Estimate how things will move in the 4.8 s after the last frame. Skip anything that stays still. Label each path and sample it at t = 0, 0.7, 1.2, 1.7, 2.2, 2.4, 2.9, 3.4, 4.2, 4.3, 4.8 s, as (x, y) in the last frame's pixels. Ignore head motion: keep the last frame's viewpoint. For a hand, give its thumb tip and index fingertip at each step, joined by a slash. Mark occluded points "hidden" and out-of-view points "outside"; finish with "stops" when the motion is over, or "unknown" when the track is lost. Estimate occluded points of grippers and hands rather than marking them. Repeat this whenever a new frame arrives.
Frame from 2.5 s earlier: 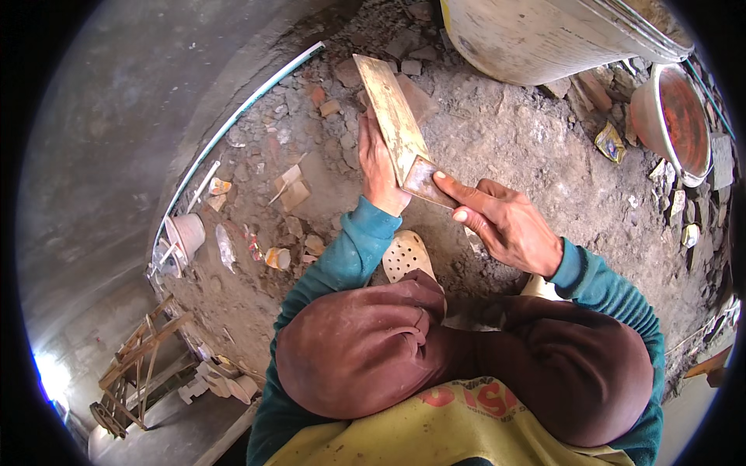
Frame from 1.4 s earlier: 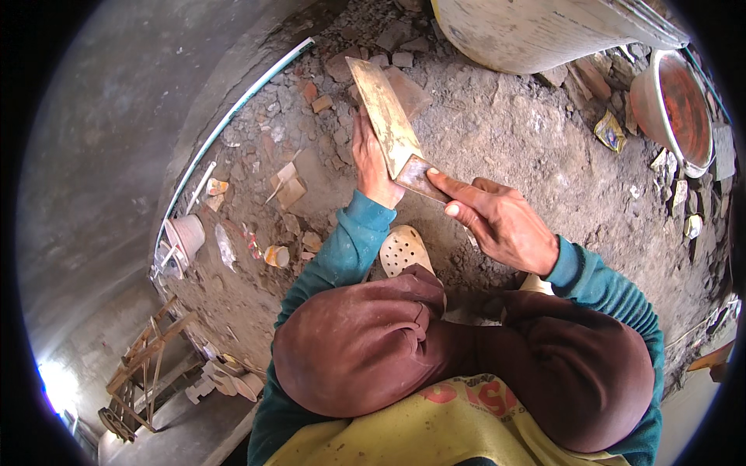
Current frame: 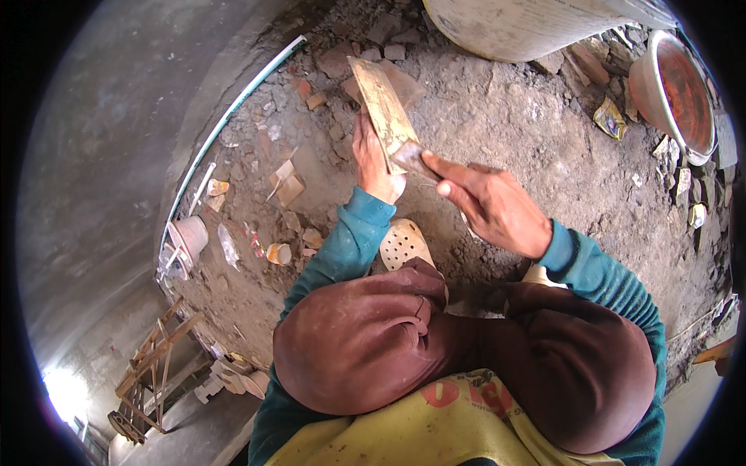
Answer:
metal putty scraper: (422, 164) (416, 164) (415, 168) (416, 173) (416, 176) (412, 168) (416, 143) (417, 141) (415, 149) (413, 163) (414, 159)
left hand: (411, 145)/(369, 103) (406, 135)/(382, 111) (409, 143)/(361, 102) (409, 142)/(359, 101) (400, 136)/(355, 98) (403, 133)/(356, 98) (409, 130)/(365, 102) (408, 133)/(369, 102) (410, 139)/(358, 101) (411, 145)/(359, 100) (412, 145)/(365, 102)
right hand: (443, 186)/(430, 155) (444, 193)/(429, 159) (443, 195)/(427, 162) (444, 196)/(426, 166) (442, 195)/(427, 164) (440, 192)/(423, 160) (438, 167)/(428, 144) (437, 170)/(429, 144) (434, 174)/(425, 143) (436, 177)/(425, 147) (437, 183)/(428, 154)

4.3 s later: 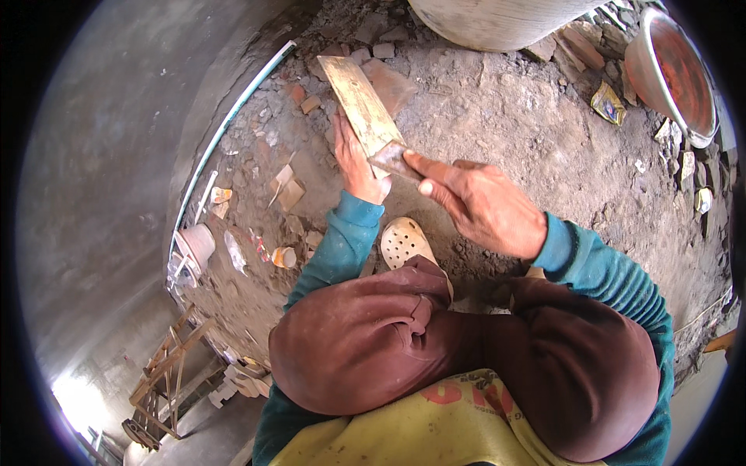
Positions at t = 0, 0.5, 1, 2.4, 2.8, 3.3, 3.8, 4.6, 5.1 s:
metal putty scraper: (401, 162) (402, 158) (401, 158) (399, 126) (405, 147) (403, 150) (403, 147) (404, 135) (400, 150)
left hand: (403, 144)/(347, 103) (404, 143)/(354, 105) (404, 140)/(366, 108) (392, 135)/(354, 105) (381, 134)/(349, 104) (396, 144)/(340, 105) (397, 142)/(342, 104) (403, 142)/(345, 103) (404, 144)/(357, 106)
right hand: (425, 175)/(414, 145) (427, 180)/(417, 151) (428, 181)/(416, 152) (420, 157)/(412, 128) (425, 162)/(417, 136) (427, 169)/(418, 139) (425, 165)/(417, 134) (426, 161)/(415, 132) (424, 175)/(416, 141)

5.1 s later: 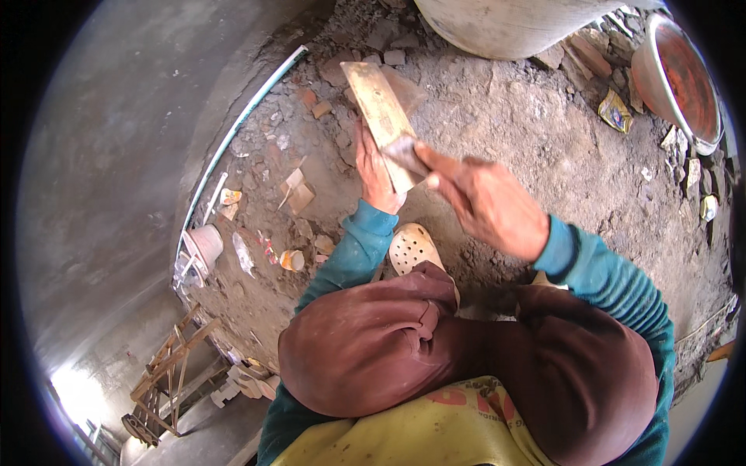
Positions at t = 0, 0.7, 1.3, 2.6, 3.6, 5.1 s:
rectangular yellowish plastering trowel: (384, 123) (382, 124) (383, 125) (407, 131) (338, 116) (313, 117)
metal putty scraper: (411, 157) (407, 168) (403, 152) (407, 105) (426, 165) (398, 155)
left hand: (415, 151)/(369, 113) (420, 160)/(382, 116) (417, 149)/(386, 115) (430, 154)/(392, 109) (392, 142)/(330, 109) (346, 121)/(299, 106)
right hand: (435, 183)/(426, 149) (435, 195)/(423, 162) (428, 177)/(417, 145) (422, 122)/(414, 97) (449, 193)/(438, 156) (421, 183)/(412, 151)

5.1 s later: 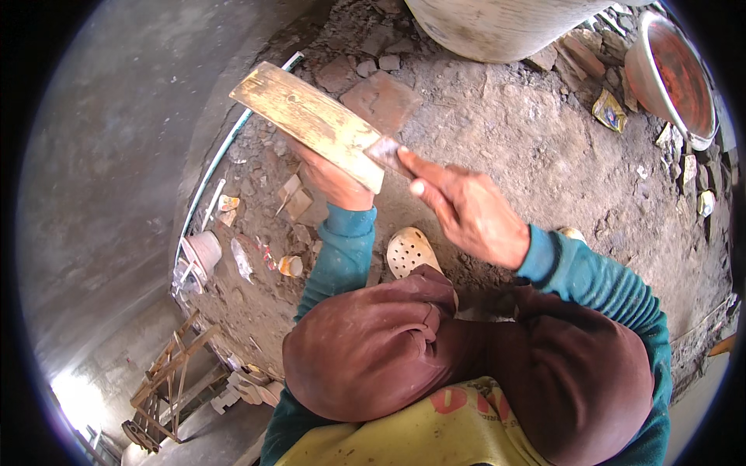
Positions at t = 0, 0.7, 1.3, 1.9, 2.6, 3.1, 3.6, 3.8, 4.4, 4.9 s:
rectangular yellowish plastering trowel: (310, 122) (304, 121) (303, 124) (294, 126) (300, 130) (301, 125) (306, 124) (298, 124) (302, 122) (308, 119)
metal putty scraper: (395, 160) (391, 169) (378, 149) (376, 172) (389, 183) (391, 179) (391, 176) (389, 178) (381, 157) (387, 159)
left hand: (343, 127)/(296, 112) (353, 126)/(283, 111) (354, 132)/(291, 114) (342, 135)/(288, 115) (334, 141)/(290, 120) (339, 135)/(288, 115) (338, 133)/(291, 112) (331, 137)/(284, 116) (332, 136)/(287, 113) (369, 140)/(300, 111)
right hand: (419, 188)/(409, 156) (415, 199)/(405, 164) (405, 182)/(394, 145) (410, 202)/(398, 162) (419, 215)/(405, 174) (420, 206)/(404, 162) (419, 202)/(404, 160) (416, 202)/(402, 158) (415, 197)/(399, 154) (418, 196)/(402, 149)

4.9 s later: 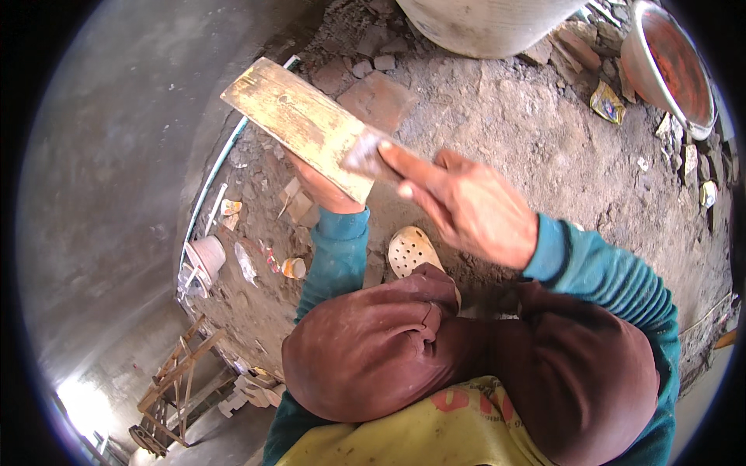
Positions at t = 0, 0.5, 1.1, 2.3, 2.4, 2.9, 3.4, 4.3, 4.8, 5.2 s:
rectangular yellowish plastering trowel: (302, 123) (313, 127) (308, 133) (313, 133) (311, 133) (351, 138) (392, 157) (412, 169) stops
metal putty scraper: (378, 160) (381, 181) (410, 134) (390, 149) (398, 161) (395, 98) (423, 231) (450, 182) stops
left hand: (361, 142)/(294, 117) (355, 141)/(301, 116) (343, 142)/(299, 121) (345, 152)/(309, 125) (345, 152)/(315, 123) (332, 146)/(357, 114) (384, 162)/(415, 152) (411, 179)/(426, 164) (413, 179)/(430, 160) (399, 178)/(431, 166)
right hand: (409, 195)/(392, 149) (411, 206)/(397, 163) (436, 167)/(424, 125) (420, 178)/(407, 140) (423, 186)/(410, 147) (430, 139)/(416, 98) (457, 236)/(444, 197) (476, 211)/(462, 180) (475, 213)/(459, 183) (474, 222)/(458, 189)

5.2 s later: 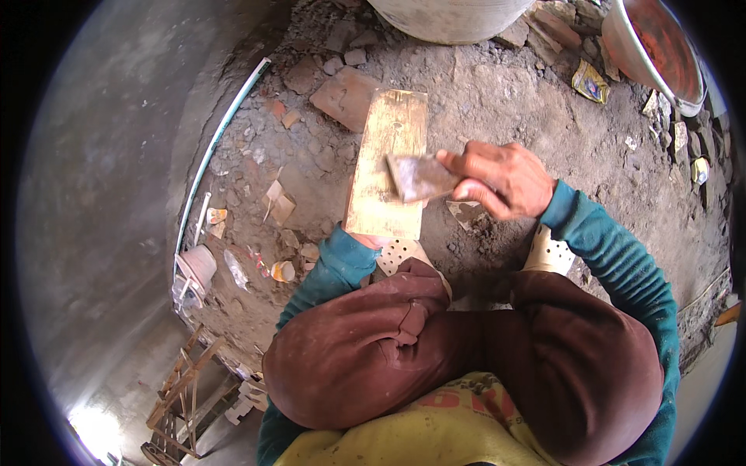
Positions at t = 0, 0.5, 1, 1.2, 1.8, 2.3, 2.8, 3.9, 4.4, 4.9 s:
metal putty scraper: (427, 178) (430, 170) (427, 220) (420, 232) (432, 174) (416, 235) (474, 102) (473, 127) (461, 149) (462, 137)
left hand: (376, 174)/(408, 158) (401, 185)/(410, 157) (353, 164)/(394, 149) (361, 168)/(392, 149) (362, 165)/(393, 149) (351, 165)/(389, 149) (354, 162)/(398, 145) (360, 168)/(405, 142) (386, 153)/(427, 141) (370, 173)/(401, 149)
right hand: (455, 215)/(436, 182) (454, 210)/(438, 173) (463, 227)/(445, 190) (456, 240)/(434, 200) (460, 205)/(444, 165) (453, 231)/(433, 190) (477, 143)/(473, 112) (441, 183)/(446, 145) (433, 205)/(442, 165) (437, 186)/(450, 154)

